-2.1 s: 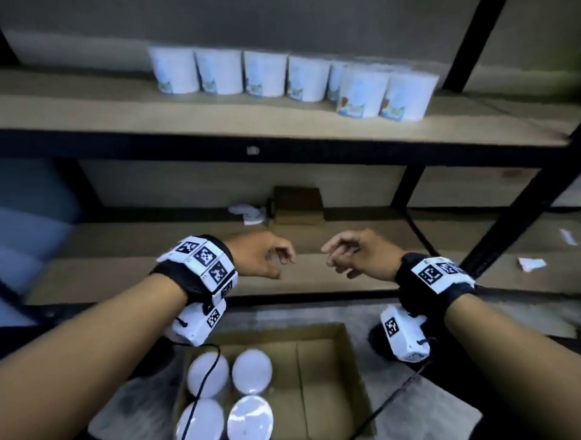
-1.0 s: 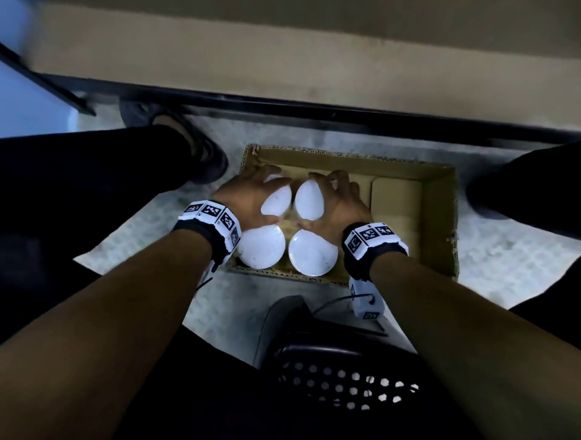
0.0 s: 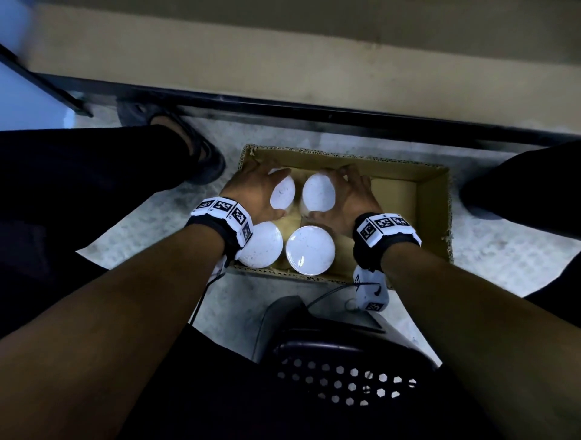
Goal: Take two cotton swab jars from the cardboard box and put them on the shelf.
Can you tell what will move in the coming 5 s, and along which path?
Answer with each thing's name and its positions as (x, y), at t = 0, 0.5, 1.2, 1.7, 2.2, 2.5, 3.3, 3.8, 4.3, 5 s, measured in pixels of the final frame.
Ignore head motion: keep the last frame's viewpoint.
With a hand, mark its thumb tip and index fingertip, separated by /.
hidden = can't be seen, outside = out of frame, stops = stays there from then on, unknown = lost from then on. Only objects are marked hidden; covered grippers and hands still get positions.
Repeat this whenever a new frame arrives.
white cotton swab jar: (278, 191) (298, 188) hidden hidden hidden hidden hidden hidden hidden hidden
white cotton swab jar: (319, 195) (343, 188) hidden hidden hidden hidden hidden hidden hidden hidden
left hand: (283, 214)/(285, 169) (302, 201)/(307, 151) outside unknown
right hand: (311, 217)/(322, 172) (328, 192)/(346, 148) unknown

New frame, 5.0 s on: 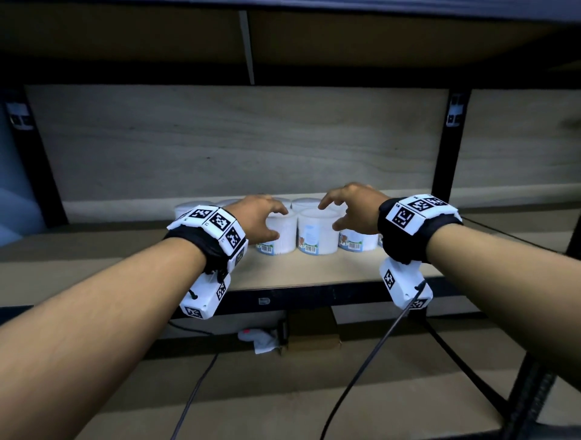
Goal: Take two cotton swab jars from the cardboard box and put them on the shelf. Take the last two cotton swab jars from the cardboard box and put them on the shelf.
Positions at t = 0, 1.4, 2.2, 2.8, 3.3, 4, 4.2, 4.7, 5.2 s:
white cotton swab jar: outside outside outside outside outside outside outside (160, 338) (165, 276)
white cotton swab jar: outside outside outside outside outside outside outside (236, 325) (227, 268)
left hand: (277, 233)/(285, 209) outside outside outside outside outside outside/(219, 416) (180, 335)/(200, 284) (181, 270)/(193, 237)
right hand: (334, 227)/(320, 206) outside outside outside outside outside outside/(247, 411) (227, 336)/(225, 288) (211, 260)/(218, 240)

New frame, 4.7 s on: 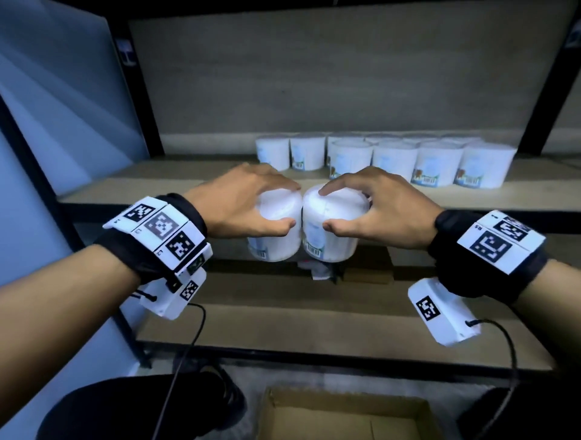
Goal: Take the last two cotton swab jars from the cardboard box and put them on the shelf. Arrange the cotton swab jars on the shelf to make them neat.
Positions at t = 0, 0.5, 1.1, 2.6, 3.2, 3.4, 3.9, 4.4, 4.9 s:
white cotton swab jar: (275, 225) (269, 185) (264, 182) (268, 166) (272, 163) (276, 156) stops
white cotton swab jar: (331, 223) (319, 182) (311, 181) (307, 165) (309, 163) (314, 157) stops
left hand: (290, 224)/(299, 191) (282, 180)/(288, 156) (277, 173)/(275, 159) (268, 159)/(275, 149) (268, 171)/(276, 148) (276, 158)/(283, 138) (362, 147)/(369, 135) (442, 147)/(448, 132) (458, 159)/(461, 143)
right hand: (327, 227)/(321, 194) (309, 172)/(311, 158) (307, 173)/(307, 159) (309, 155)/(300, 149) (326, 143)/(301, 144) (342, 136)/(317, 136) (422, 131)/(403, 129) (477, 145)/(472, 134) (473, 152)/(467, 143)

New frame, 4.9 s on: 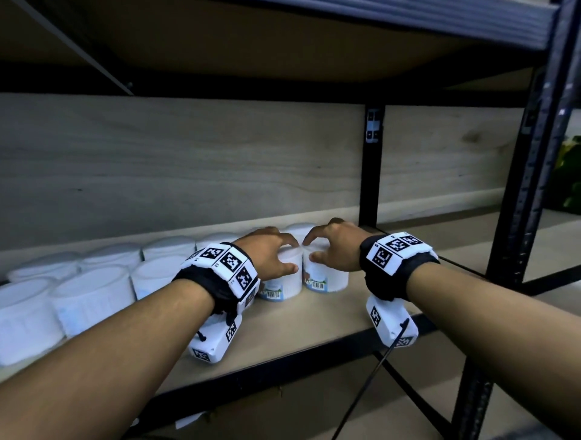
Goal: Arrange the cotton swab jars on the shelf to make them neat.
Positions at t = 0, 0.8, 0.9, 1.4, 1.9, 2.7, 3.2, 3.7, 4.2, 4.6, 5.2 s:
white cotton swab jar: (281, 274) (292, 290) (295, 294) (304, 306) (304, 306) (301, 309) (300, 311) (300, 311) (297, 309) (297, 309) (292, 308)
white cotton swab jar: (326, 267) (345, 281) (349, 284) (362, 294) (360, 292) (357, 294) (358, 292) (356, 293) (356, 296) (357, 297) (351, 306)
left hand: (297, 265)/(299, 242) (313, 282)/(313, 255) (316, 286)/(315, 259) (328, 300)/(323, 261) (316, 292)/(328, 265) (338, 278)/(299, 268) (319, 285)/(313, 274) (330, 284)/(302, 277) (331, 279)/(283, 270) (332, 280)/(283, 271) (237, 266)/(220, 250)
right hand: (310, 255)/(304, 242) (325, 269)/(317, 255) (329, 270)/(322, 256) (340, 281)/(335, 259) (333, 278)/(345, 255) (372, 278)/(338, 273) (335, 270)/(336, 259) (340, 271)/(337, 265) (348, 276)/(338, 271) (350, 276)/(339, 271) (273, 254)/(279, 244)

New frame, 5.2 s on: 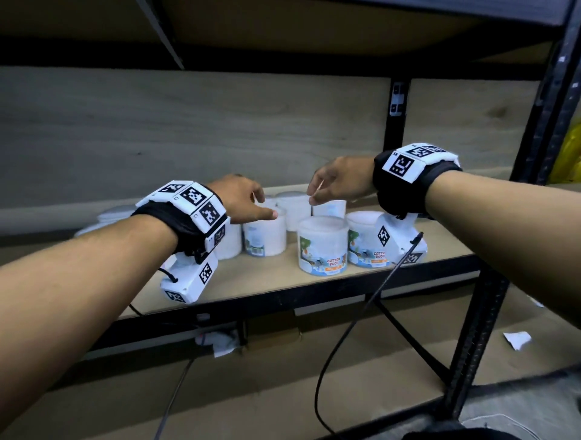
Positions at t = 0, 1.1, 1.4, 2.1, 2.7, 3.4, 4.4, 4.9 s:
white cotton swab jar: (225, 238) (206, 235) (207, 238) (207, 258) (207, 267) (208, 267) (213, 264) (217, 266)
white cotton swab jar: (264, 233) (269, 233) (268, 235) (271, 246) (272, 253) stops
left hand: (278, 213)/(263, 202) (229, 226)/(233, 210) (231, 229)/(234, 214) (231, 244)/(233, 227) (230, 253)/(234, 229) (236, 252)/(235, 235) (230, 244)/(237, 229) (252, 243)/(228, 243)
right hand: (308, 204)/(311, 198) (254, 220)/(242, 203) (257, 222)/(243, 206) (258, 234)/(241, 217) (251, 240)/(248, 221) (266, 244)/(256, 231) (258, 244)/(255, 229) (276, 242)/(258, 231)

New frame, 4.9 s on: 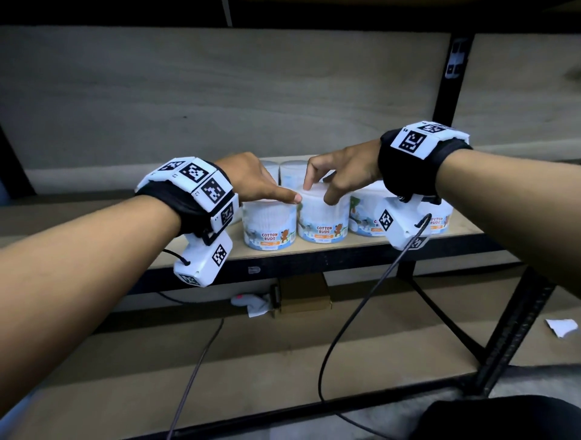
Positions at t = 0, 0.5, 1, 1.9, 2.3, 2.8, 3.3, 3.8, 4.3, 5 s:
white cotton swab jar: hidden hidden hidden (158, 206) (157, 206) (152, 213) (135, 227) (135, 231) stops
white cotton swab jar: hidden hidden hidden (214, 201) (215, 202) (212, 208) (208, 220) (209, 225) (210, 224) (205, 225)
left hand: (306, 199)/(278, 202) (306, 196)/(271, 201) (268, 172)/(250, 180) (181, 194)/(184, 178) (181, 193)/(184, 179) (176, 197)/(180, 184) (165, 210)/(170, 194) (165, 214)/(167, 179) (146, 213)/(171, 200) (168, 203)/(148, 200)
right hand: (328, 202)/(308, 190) (325, 203)/(307, 191) (284, 179)/(293, 175) (192, 186)/(195, 169) (201, 193)/(198, 181) (198, 198)/(194, 186) (195, 203)/(189, 192) (192, 209)/(187, 194) (185, 208)/(187, 199) (205, 213)/(180, 208)

